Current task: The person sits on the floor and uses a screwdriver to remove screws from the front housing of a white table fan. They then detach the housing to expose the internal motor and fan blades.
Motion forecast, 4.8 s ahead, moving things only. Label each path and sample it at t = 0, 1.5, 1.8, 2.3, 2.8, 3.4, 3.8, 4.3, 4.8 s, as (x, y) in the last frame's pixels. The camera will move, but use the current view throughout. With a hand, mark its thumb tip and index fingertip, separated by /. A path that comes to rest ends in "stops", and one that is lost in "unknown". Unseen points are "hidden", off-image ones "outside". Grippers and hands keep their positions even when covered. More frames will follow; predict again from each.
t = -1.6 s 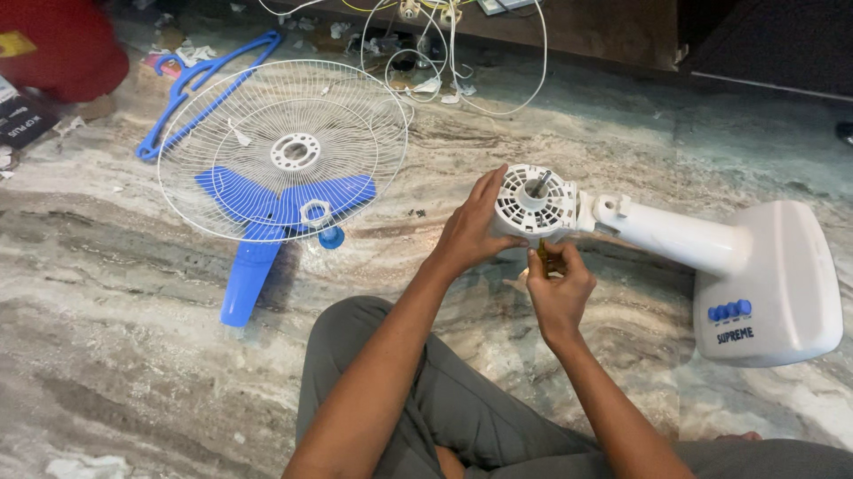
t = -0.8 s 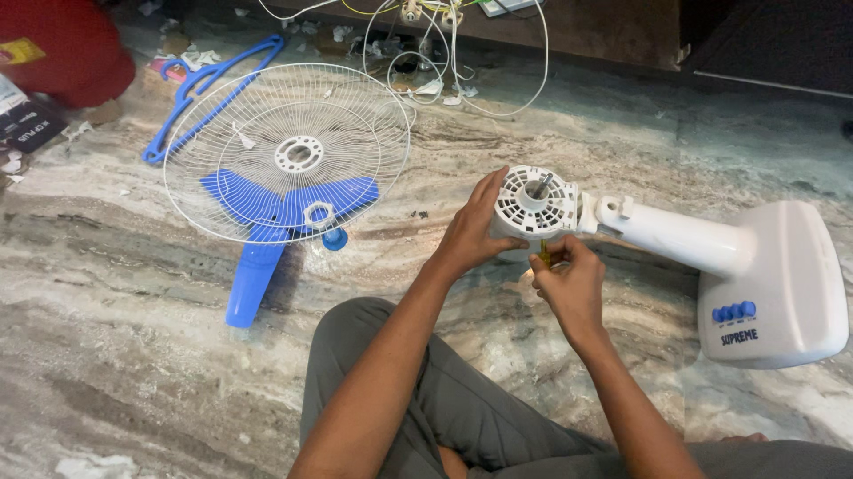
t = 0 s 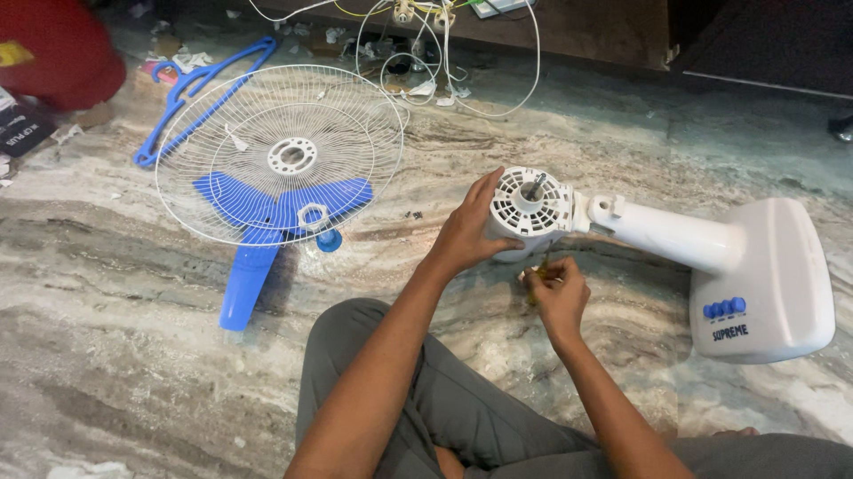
yellow-handled screwdriver: (541, 273) (553, 254) (550, 255) (549, 254) (546, 253) (537, 255) (547, 247) stops
left hand: (523, 253)/(498, 168) (535, 248)/(500, 164) stops
right hand: (527, 267)/(544, 268) (538, 250)/(551, 250) (533, 252)/(546, 254) (533, 251)/(544, 253) (526, 251)/(540, 252) (524, 249)/(535, 250) (532, 245)/(540, 240) (535, 244)/(543, 245) (536, 242)/(545, 247)

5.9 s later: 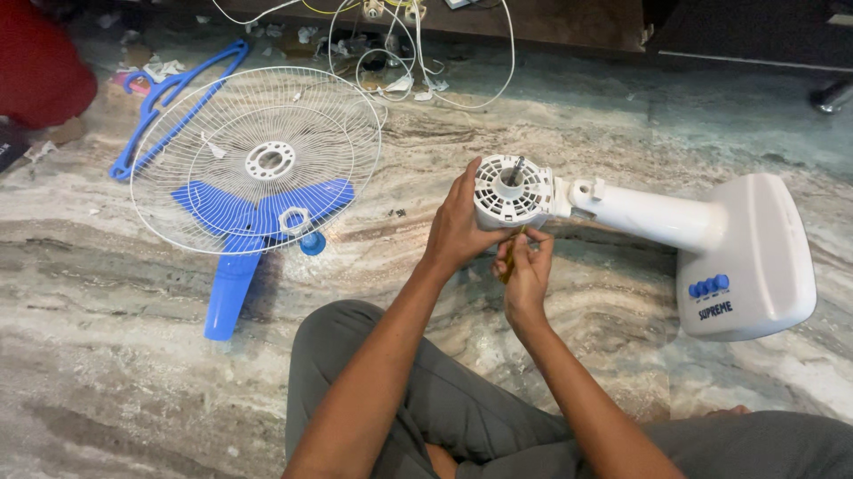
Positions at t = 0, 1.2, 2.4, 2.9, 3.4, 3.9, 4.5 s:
white table fan body: (665, 222) (666, 222) (666, 223) (624, 160) (515, 132) (523, 129) (528, 129)
round white vented motor cover: (512, 188) (513, 186) (510, 196) (503, 212) (508, 229) (522, 221) (526, 217)
yellow-handled screwdriver: (513, 246) (524, 244) (609, 253) (601, 199) (537, 155) (576, 251) (529, 282)
left hand: (518, 233)/(475, 157) (519, 234)/(474, 158) (502, 252)/(477, 158) (500, 264)/(482, 177) (504, 282)/(493, 199) (529, 273)/(489, 188) (526, 276)/(494, 179)
right hand: (522, 237)/(522, 233) (531, 230)/(535, 231) (625, 220)/(611, 231) (580, 182)/(585, 184) (521, 154)/(513, 160) (574, 254)/(572, 238) (523, 287)/(526, 280)

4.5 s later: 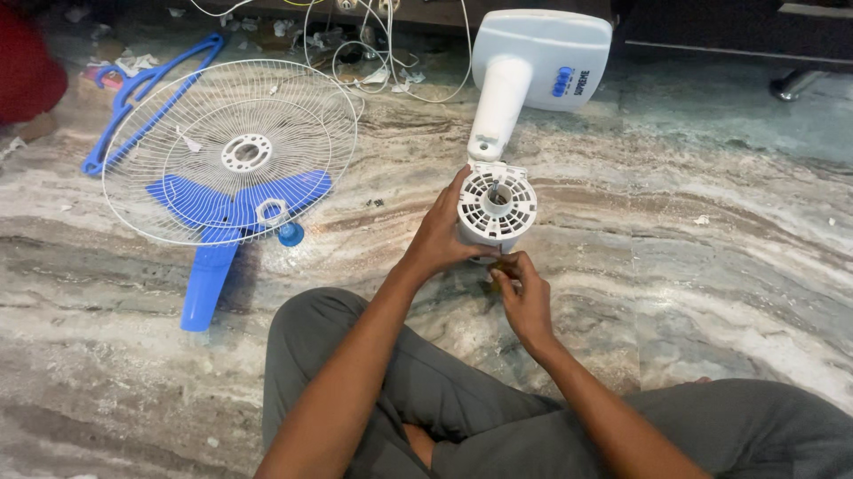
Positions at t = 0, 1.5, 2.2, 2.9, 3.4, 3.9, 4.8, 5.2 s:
round white vented motor cover: (497, 202) (498, 201) (499, 202) (497, 204) (514, 220) (527, 212) (536, 215) (538, 207)
yellow-handled screwdriver: (503, 266) (513, 255) (520, 249) (496, 271) (476, 276) (480, 256) (469, 268) (480, 264)
left hand: (499, 259)/(466, 167) (500, 254)/(466, 170) (500, 257)/(470, 170) (478, 249)/(471, 173) (476, 245)/(481, 192) (482, 257)/(493, 190) (490, 259)/(480, 178) (494, 252)/(492, 195)
right hand: (497, 271)/(500, 264) (506, 261)/(509, 250) (515, 254)/(516, 248) (492, 278)/(498, 268) (471, 277)/(469, 267) (474, 262)/(476, 254) (464, 262)/(472, 263) (474, 257)/(486, 257)

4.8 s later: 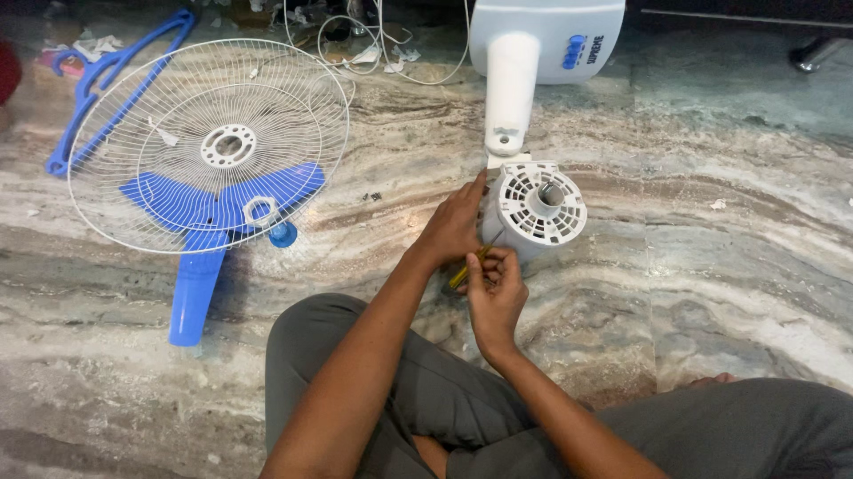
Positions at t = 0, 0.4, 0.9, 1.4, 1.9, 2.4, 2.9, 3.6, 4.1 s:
round white vented motor cover: (541, 204) (544, 195) (545, 193) (553, 194) (549, 190) (553, 189) (540, 183) stops
yellow-handled screwdriver: (473, 263) (484, 258) (504, 250) (497, 253) (510, 248) (505, 251) (505, 252) (513, 246) (512, 254)
left hand: (493, 251)/(482, 166) (497, 244)/(495, 183) (497, 252)/(491, 181) (500, 249)/(495, 182) (506, 247)/(496, 180) (504, 245)/(492, 184) (506, 248)/(493, 184) (508, 246)/(495, 180) (515, 247)/(493, 184)
right hand: (468, 258)/(476, 257) (478, 251)/(491, 251) (493, 249)/(504, 243) (494, 245)/(502, 239) (498, 245)/(506, 238) (498, 244)/(510, 240) (499, 246)/(510, 247) (501, 251)/(507, 240) (515, 238)/(518, 225)

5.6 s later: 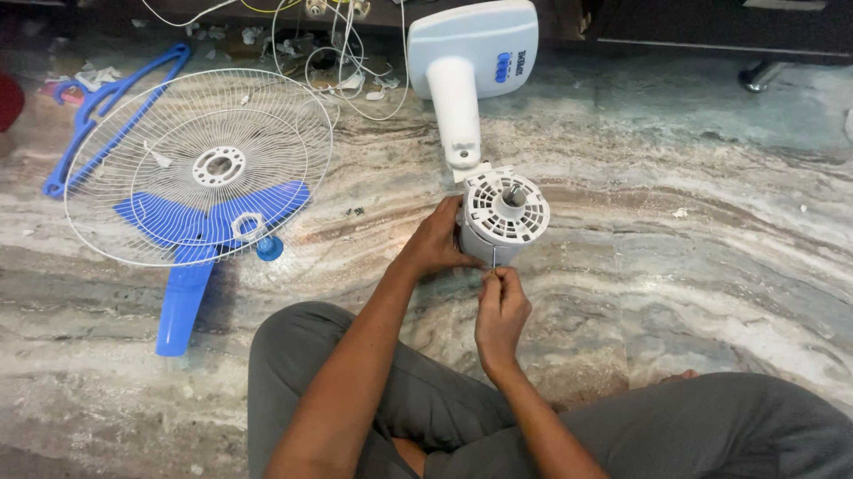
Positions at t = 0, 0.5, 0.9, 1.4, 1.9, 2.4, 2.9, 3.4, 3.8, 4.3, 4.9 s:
round white vented motor cover: (507, 208) (509, 205) (507, 207) (508, 201) (515, 198) (501, 208) (503, 211) (474, 230) (452, 237) (459, 242) (437, 217)
yellow-handled screwdriver: (493, 266) (557, 201) (545, 211) (553, 219) (563, 224) (547, 239) (574, 211) (536, 244) (514, 262) (517, 247) (482, 241)
left hand: (483, 268)/(469, 195) (486, 271)/(470, 191) (494, 263)/(469, 188) (489, 267)/(461, 190) (489, 267)/(460, 187) (483, 272)/(460, 193) (509, 259)/(458, 178) (449, 280)/(460, 190) (421, 286)/(442, 176) (472, 287)/(492, 179) (448, 257)/(450, 158)
right hand: (492, 275)/(483, 281) (493, 230)/(570, 173) (491, 249)/(545, 186) (494, 237)/(544, 183) (510, 223)/(551, 180) (488, 240)/(527, 198) (552, 192)/(549, 199) (502, 238)/(510, 248) (479, 251)/(492, 263) (498, 242)/(497, 251) (481, 249)/(475, 238)

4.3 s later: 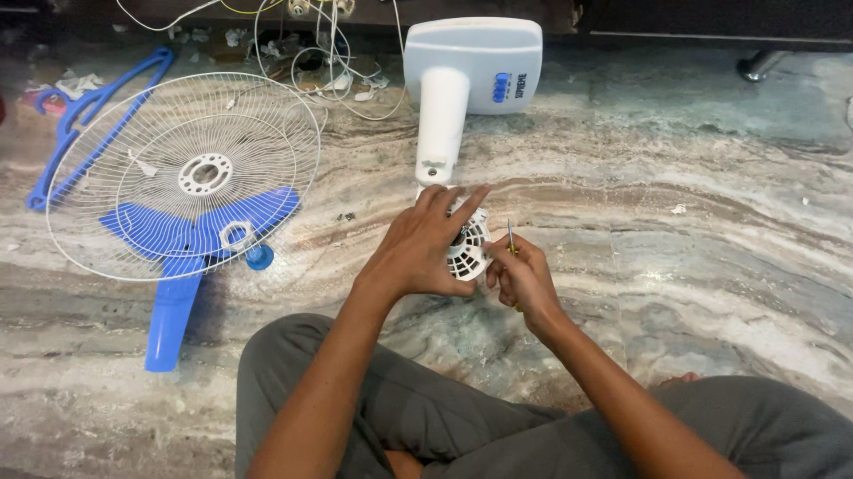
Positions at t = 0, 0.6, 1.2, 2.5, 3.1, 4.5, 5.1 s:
round white vented motor cover: (454, 245) (432, 220) (434, 223) (458, 218) (430, 178) (364, 211) (349, 219)
yellow-handled screwdriver: (513, 249) (479, 243) (479, 237) (504, 221) (514, 219) (499, 231) (498, 233)
left hand: (468, 290)/(486, 181) (443, 261)/(443, 161) (445, 267)/(446, 163) (471, 261)/(464, 167) (455, 215)/(430, 129) (337, 208)/(348, 199) (326, 218)/(314, 216)
right hand: (494, 244)/(493, 253) (478, 251)/(472, 240) (480, 245)/(471, 229) (487, 216)/(482, 202) (520, 225)/(505, 230) (498, 236)/(496, 232) (497, 236)/(494, 234)

